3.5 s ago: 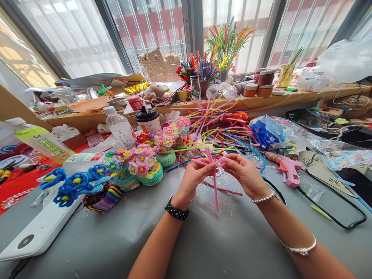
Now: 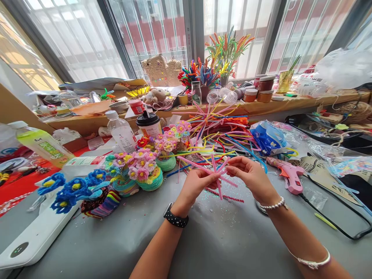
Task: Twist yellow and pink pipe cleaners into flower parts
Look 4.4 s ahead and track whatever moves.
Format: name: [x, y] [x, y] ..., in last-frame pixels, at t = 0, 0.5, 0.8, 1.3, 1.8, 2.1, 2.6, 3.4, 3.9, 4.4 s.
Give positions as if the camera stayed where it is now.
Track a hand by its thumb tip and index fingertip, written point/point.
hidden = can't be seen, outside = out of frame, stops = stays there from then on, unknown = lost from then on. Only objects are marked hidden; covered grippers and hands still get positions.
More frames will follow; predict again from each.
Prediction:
pink pipe cleaner star: [217, 174] [221, 178] [219, 176] [217, 174] [220, 171] [209, 167] [214, 170] [220, 170] [224, 167] [226, 167]
left hand: [221, 175]/[221, 180] [221, 182]/[222, 184] [216, 179]/[216, 181] [215, 176]/[219, 174] [218, 174]/[218, 175] [213, 167]/[212, 170] [217, 169]/[217, 173] [221, 178]/[221, 177] [211, 171]/[215, 170] [205, 168]/[210, 163]
right hand: [227, 168]/[228, 164] [226, 169]/[228, 168] [225, 169]/[227, 167] [227, 167]/[228, 166] [231, 163]/[231, 160] [223, 168]/[220, 169] [225, 169]/[223, 169] [220, 171]/[218, 173] [225, 169]/[223, 171] [225, 168]/[224, 171]

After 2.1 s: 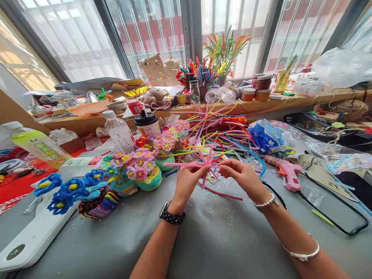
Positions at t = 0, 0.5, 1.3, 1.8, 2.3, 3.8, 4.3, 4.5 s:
pink pipe cleaner star: [208, 166] [213, 169] [218, 169] [223, 166] [224, 166] [214, 184] [218, 180] [218, 180]
left hand: [211, 166]/[211, 169] [215, 168]/[215, 172] [220, 177]/[219, 176] [210, 170]/[214, 169] [204, 167]/[208, 162] [215, 170]/[214, 172] [213, 168]/[212, 170] [217, 173]/[213, 171]
right hand: [222, 167]/[219, 167] [223, 168]/[222, 168] [219, 170]/[217, 172] [223, 168]/[222, 170] [223, 167]/[223, 170] [215, 187]/[217, 191] [218, 180]/[220, 183] [218, 181]/[220, 186]

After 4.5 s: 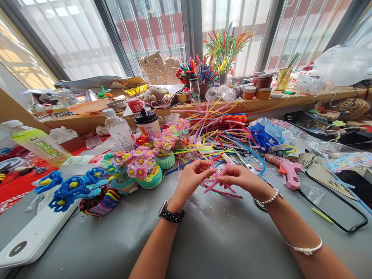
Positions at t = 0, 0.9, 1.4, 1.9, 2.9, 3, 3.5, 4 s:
pink pipe cleaner star: [218, 178] [222, 177] [221, 179] [214, 163] [213, 170] [213, 170] [214, 170] [207, 163]
left hand: [217, 172]/[213, 169] [222, 182]/[219, 179] [224, 181]/[220, 187] [214, 166]/[216, 165] [220, 170]/[219, 173] [220, 170]/[218, 174] [220, 169]/[218, 174] [209, 161]/[210, 166]
right hand: [218, 179]/[220, 184] [223, 166]/[222, 171] [228, 161]/[227, 164] [232, 156]/[229, 151] [223, 165]/[222, 168] [223, 165]/[223, 168] [223, 164]/[223, 167] [221, 172]/[218, 165]

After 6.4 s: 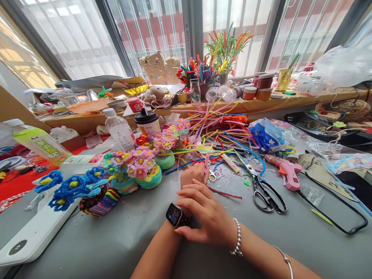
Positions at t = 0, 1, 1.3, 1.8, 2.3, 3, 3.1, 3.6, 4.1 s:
left hand: [209, 167]/[208, 172] [207, 161]/[206, 161] [209, 163]/[211, 162] [213, 165]/[215, 165] [210, 163]/[213, 162] [210, 164]/[213, 164] stops
right hand: [179, 232]/[177, 207] [221, 169]/[218, 166] [223, 171]/[221, 166] [223, 168]/[221, 162] [222, 166]/[219, 162] [223, 168]/[217, 162] [223, 169]/[215, 163] [222, 170]/[213, 165] [221, 171]/[212, 166]

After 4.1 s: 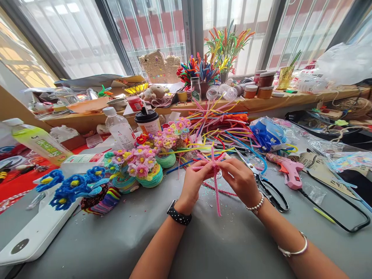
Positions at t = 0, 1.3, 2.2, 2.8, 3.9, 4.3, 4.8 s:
right hand: [223, 170]/[213, 165] [221, 165]/[219, 167] [222, 169]/[217, 165] [223, 166]/[228, 178] [221, 168]/[220, 168] [224, 169]/[220, 173] [222, 169]/[217, 167]

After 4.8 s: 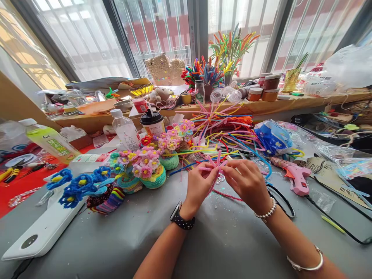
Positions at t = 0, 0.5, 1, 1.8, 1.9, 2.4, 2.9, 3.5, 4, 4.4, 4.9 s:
right hand: [226, 172]/[221, 170] [224, 172]/[227, 179] [224, 172]/[223, 175] [222, 170]/[223, 173] [223, 169]/[223, 173] [226, 168]/[221, 172] [223, 170]/[219, 172] [222, 171]/[217, 172] [224, 171]/[219, 173] [221, 171]/[217, 173] [219, 172]/[217, 175]

